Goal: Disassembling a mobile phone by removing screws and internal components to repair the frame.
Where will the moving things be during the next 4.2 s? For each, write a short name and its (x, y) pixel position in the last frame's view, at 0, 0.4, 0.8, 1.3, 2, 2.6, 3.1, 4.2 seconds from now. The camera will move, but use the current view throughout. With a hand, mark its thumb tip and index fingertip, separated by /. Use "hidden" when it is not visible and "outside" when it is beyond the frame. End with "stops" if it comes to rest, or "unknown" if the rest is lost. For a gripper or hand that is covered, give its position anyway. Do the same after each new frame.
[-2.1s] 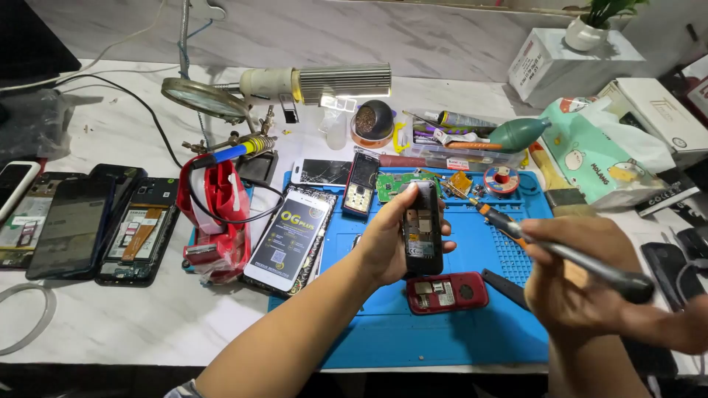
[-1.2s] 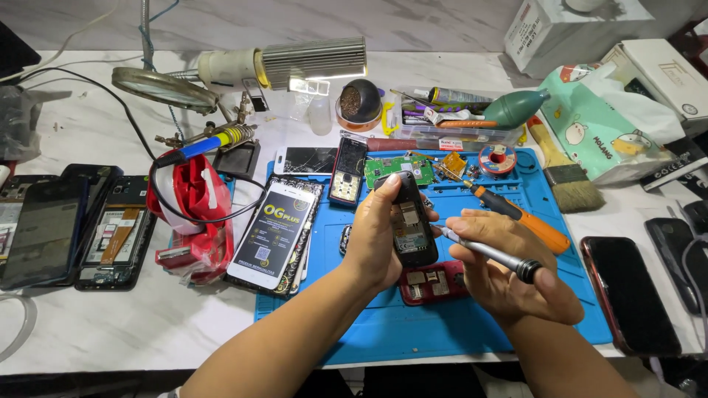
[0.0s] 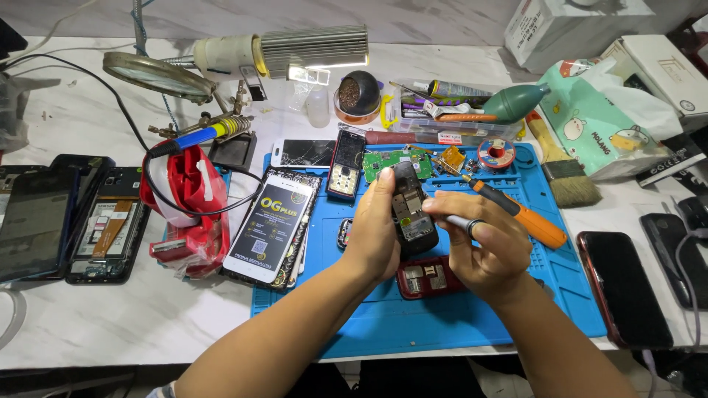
black phone body with open back: (410, 210) (382, 188) (364, 175) (355, 174) (361, 174) (360, 174) (363, 175) (389, 192)
gray precision screwdriver with black cap: (458, 221) (444, 178) (442, 226) stops
left hand: (383, 173)/(407, 180) (365, 156)/(379, 155) (346, 152)/(358, 145) (340, 147)/(355, 140) (345, 147)/(360, 142) (345, 147)/(360, 142) (348, 148)/(362, 144) (361, 156)/(397, 144)
right hand: (437, 221)/(470, 219) (437, 201)/(445, 179) (451, 192)/(445, 173) (453, 108)/(464, 96) (472, 105)/(474, 103) (401, 98)/(400, 104) (408, 93)/(407, 92) (483, 143)/(546, 86)

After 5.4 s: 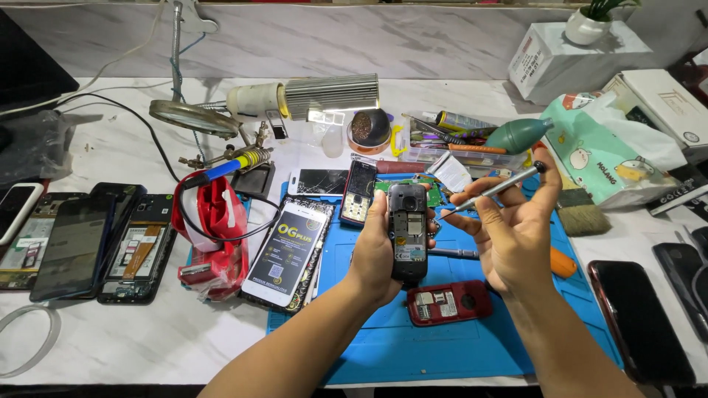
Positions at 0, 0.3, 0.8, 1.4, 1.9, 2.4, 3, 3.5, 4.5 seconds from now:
black phone body with open back: (408, 232) (410, 232) (411, 233) (415, 235) (419, 236) (409, 232) (419, 238) (417, 238) (421, 246)
slim silver precision screwdriver: (493, 190) (500, 193) (506, 225) (492, 248) (464, 255) (505, 253) (511, 264) (486, 260) (460, 249)
left hand: (377, 191)/(426, 190) (378, 191)/(428, 191) (384, 195)/(432, 191) (390, 196)/(435, 197) (397, 205)/(436, 217) (378, 195)/(422, 192) (394, 201)/(435, 209) (391, 204)/(433, 212) (397, 206)/(432, 214)
right hand: (480, 196)/(535, 147) (482, 202)/(543, 154) (466, 231)/(549, 222) (461, 246)/(539, 257) (429, 253)/(488, 264) (459, 250)/(547, 256) (459, 257)/(552, 280) (441, 256)/(531, 273) (436, 253)/(473, 239)

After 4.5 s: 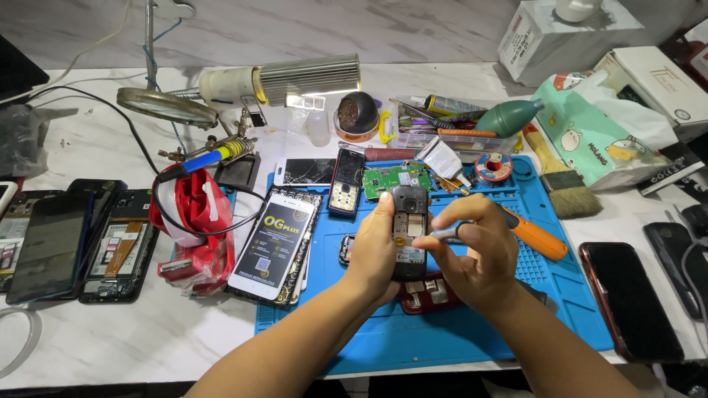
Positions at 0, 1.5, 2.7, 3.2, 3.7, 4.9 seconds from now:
slim silver precision screwdriver: (447, 233) (442, 230) (439, 230) (436, 227) (436, 221) (461, 205)
right hand: (423, 239)/(458, 222) (423, 247)/(455, 208) (427, 238)/(448, 215) (423, 236)/(439, 205) (431, 235)/(443, 201) (436, 228)/(499, 170)

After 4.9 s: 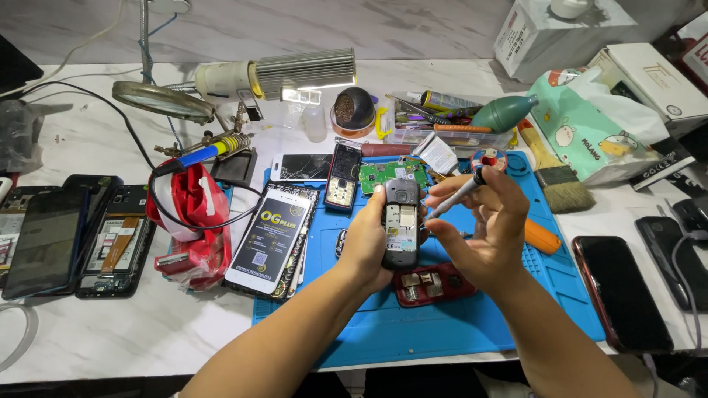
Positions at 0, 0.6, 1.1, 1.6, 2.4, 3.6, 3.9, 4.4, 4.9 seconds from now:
black phone body with open back: (402, 223) (405, 226) (404, 226) (395, 221) (381, 224) (411, 231) (409, 229) (394, 218) (380, 209)
slim silver precision screwdriver: (454, 198) (479, 184) (481, 168) (487, 162) (477, 165) (452, 213) (448, 212) (447, 216) (428, 222)
left hand: (380, 188)/(418, 196) (387, 186)/(428, 196) (395, 179)/(432, 199) (390, 174)/(427, 197) (395, 190)/(398, 231) (396, 186)/(439, 194) (393, 193)/(432, 191) (370, 182)/(406, 174) (374, 170)/(390, 170)
right hand: (429, 221)/(490, 163) (461, 201)/(523, 146) (457, 183)/(514, 133) (469, 167)/(529, 123) (458, 173)/(510, 126) (426, 225)/(495, 205) (417, 228)/(489, 196) (427, 226)/(504, 207) (427, 230)/(439, 229)

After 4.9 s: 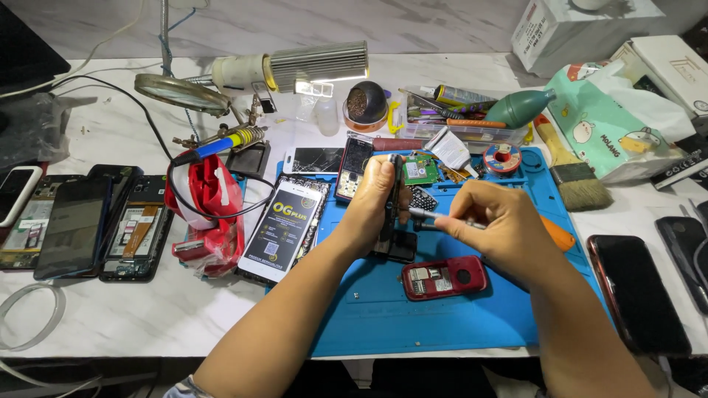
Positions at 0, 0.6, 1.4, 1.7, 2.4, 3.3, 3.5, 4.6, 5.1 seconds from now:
black phone body with open back: (392, 203) (383, 199) (387, 202) (382, 202) (386, 206) (387, 206) (386, 206) (381, 205) (372, 199)
slim silver precision screwdriver: (439, 217) (407, 217) (414, 219) (411, 216) (419, 217) (421, 218) (430, 220) (423, 214) (421, 211)
left hand: (386, 164)/(402, 164) (373, 163)/(399, 171) (376, 165)/(397, 172) (372, 170)/(395, 179) (383, 161)/(398, 173) (385, 162)/(394, 175) (384, 162)/(394, 174) (380, 157)/(388, 171) (361, 152)/(389, 163)
right hand: (438, 225)/(450, 224) (412, 221)/(424, 225) (418, 213)/(424, 236) (424, 215)/(424, 224) (425, 204)/(427, 228) (428, 206)/(425, 192) (415, 230)/(430, 187) (423, 219)/(415, 206) (425, 216)/(419, 209)

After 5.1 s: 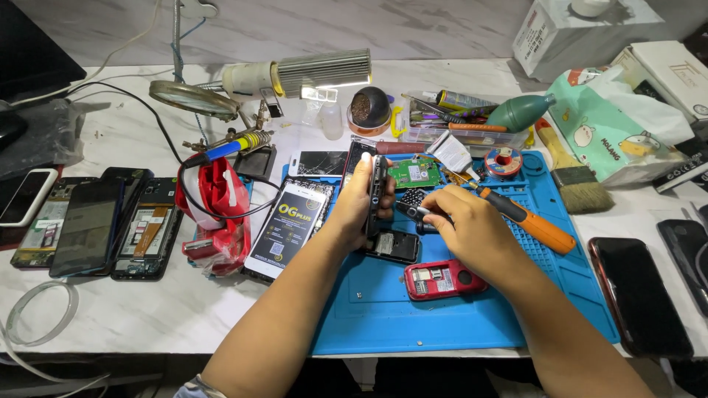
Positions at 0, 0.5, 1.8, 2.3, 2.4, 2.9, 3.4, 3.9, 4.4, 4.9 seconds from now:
slim silver precision screwdriver: (424, 211) (407, 198) (408, 207) (410, 209) (411, 209) (430, 169) (433, 192) (422, 192) (398, 218) (399, 222)
left hand: (366, 154)/(392, 165) (388, 162)/(403, 182) (389, 159)/(398, 181) (390, 160)/(397, 182) (392, 161)/(398, 183) (390, 164)/(396, 181) (395, 168)/(417, 179) (365, 153)/(423, 169) (343, 144)/(402, 144) (345, 147)/(396, 140)
right hand: (427, 216)/(421, 209) (424, 220)/(412, 201) (428, 219)/(405, 207) (437, 220)/(407, 208) (437, 220)/(408, 207) (441, 197)/(428, 182) (440, 203)/(432, 194) (433, 203)/(427, 201) (411, 224)/(397, 223) (412, 229)/(397, 226)

